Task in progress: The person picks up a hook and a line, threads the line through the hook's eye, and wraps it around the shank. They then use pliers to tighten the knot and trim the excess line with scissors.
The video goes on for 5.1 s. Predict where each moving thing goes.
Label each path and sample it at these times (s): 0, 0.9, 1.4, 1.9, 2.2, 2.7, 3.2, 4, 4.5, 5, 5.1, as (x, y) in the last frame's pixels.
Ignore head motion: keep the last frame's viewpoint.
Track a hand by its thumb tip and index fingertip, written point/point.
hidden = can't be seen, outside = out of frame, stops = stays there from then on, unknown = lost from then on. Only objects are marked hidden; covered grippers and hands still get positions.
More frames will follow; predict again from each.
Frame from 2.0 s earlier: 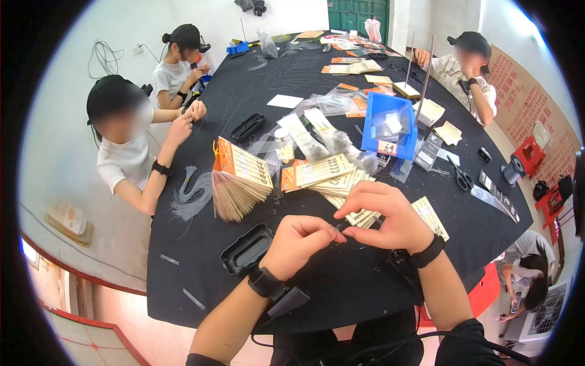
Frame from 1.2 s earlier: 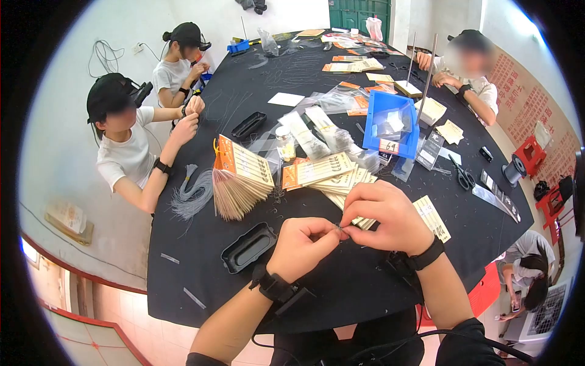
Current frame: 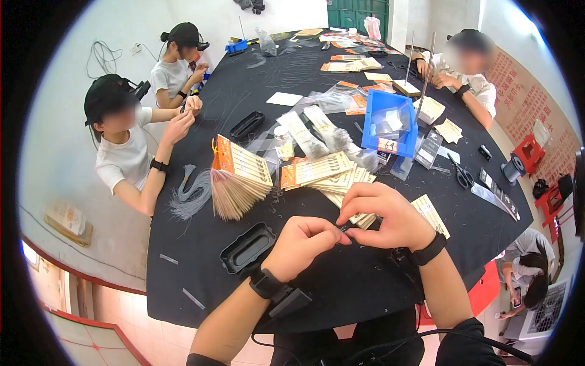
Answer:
small fishing hook with tied line: (343, 231) (344, 233) (339, 224) (343, 231) (343, 232) (330, 215) (314, 202) (313, 202) (315, 202) (318, 205) (318, 205)
black-handled scissors: (461, 173) (461, 173) (461, 173) (461, 173) (463, 172) (478, 173) (402, 131) (347, 213) stops
left hand: (336, 234)/(345, 241) (338, 237)/(345, 245) (333, 230)/(340, 237) (339, 236)/(346, 243) (339, 236)/(346, 243) (328, 223)/(335, 227) (311, 211)/(320, 214) (309, 212)/(317, 209) (308, 213)/(317, 209) (313, 216)/(320, 214) (313, 216)/(320, 214)
right hand: (354, 231)/(350, 223) (353, 235)/(350, 228) (412, 223)/(415, 215) (471, 184)/(475, 181) (463, 181)/(473, 183) (473, 175)/(465, 169) (379, 163)/(376, 154) (360, 236)/(376, 220) (361, 233)/(374, 220) (365, 233)/(377, 217) (366, 233)/(378, 217)

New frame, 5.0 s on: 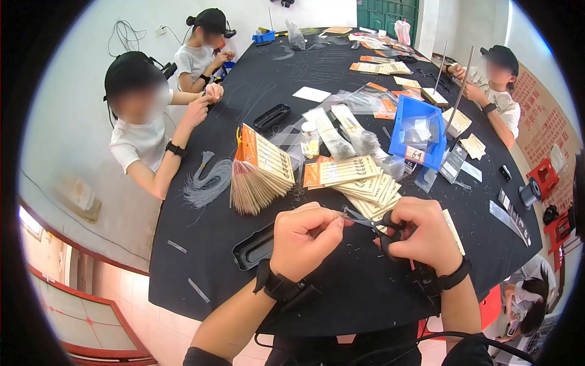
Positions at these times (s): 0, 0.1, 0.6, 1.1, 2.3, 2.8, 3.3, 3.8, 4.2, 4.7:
small fishing hook with tied line: (345, 210) (345, 211) (348, 212) (349, 215) (350, 216) (344, 209) (363, 235) (366, 249) (363, 242) (348, 213)
black-handled scissors: (376, 224) (376, 224) (379, 227) (381, 228) (382, 230) (399, 236) (418, 232) (394, 251) (400, 247) (398, 223)
left hand: (338, 221)/(345, 219) (339, 221)/(346, 220) (341, 224)/(347, 221) (342, 225)/(349, 223) (342, 228)/(349, 226) (339, 219)/(346, 219) (353, 245)/(359, 244) (359, 257)/(363, 258) (355, 248)/(360, 251) (341, 222)/(348, 222)
right hand: (387, 243)/(401, 229) (388, 244)/(402, 229) (393, 245)/(403, 232) (390, 246)/(405, 234) (395, 244)/(409, 234) (386, 250)/(403, 229) (386, 234)/(400, 226) (376, 253)/(379, 241) (381, 244)/(388, 234) (382, 237)/(405, 224)

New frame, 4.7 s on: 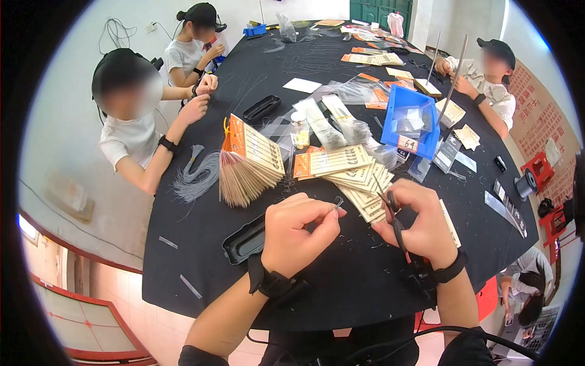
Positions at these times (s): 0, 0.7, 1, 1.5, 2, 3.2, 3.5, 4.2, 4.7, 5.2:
small fishing hook with tied line: (338, 202) (339, 203) (340, 204) (341, 205) (343, 207) stops
black-handled scissors: (391, 212) (376, 225) stops
left hand: (332, 213)/(339, 212) (331, 218)/(336, 216) (331, 219)/(337, 217) (332, 218)/(338, 216) (332, 220)/(340, 216) (334, 223)/(339, 222) stops
right hand: (374, 228)/(398, 213) (373, 243)/(398, 232) (373, 243)/(399, 232) (374, 244)/(399, 231) (377, 241)/(400, 229) (378, 242)/(407, 229) stops

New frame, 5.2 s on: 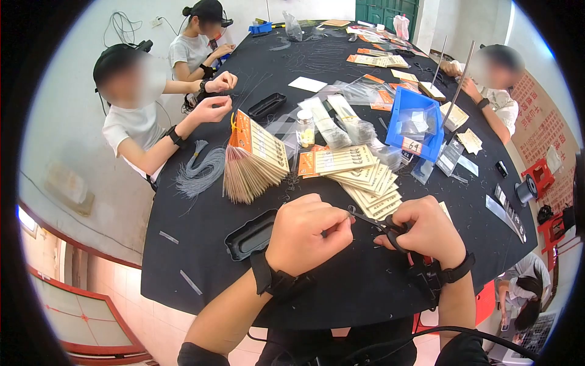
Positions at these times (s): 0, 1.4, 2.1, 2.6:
small fishing hook with tied line: (351, 210) (350, 209) (364, 241) (358, 226)
black-handled scissors: (383, 226) (413, 205) (393, 247) (415, 218)
left hand: (340, 222)/(346, 222) (343, 217)/(348, 221) (357, 246)/(360, 252) (351, 234)/(355, 240)
right hand: (384, 242)/(412, 231) (378, 230)/(382, 208) (377, 246)/(376, 240) (388, 219)/(392, 212)

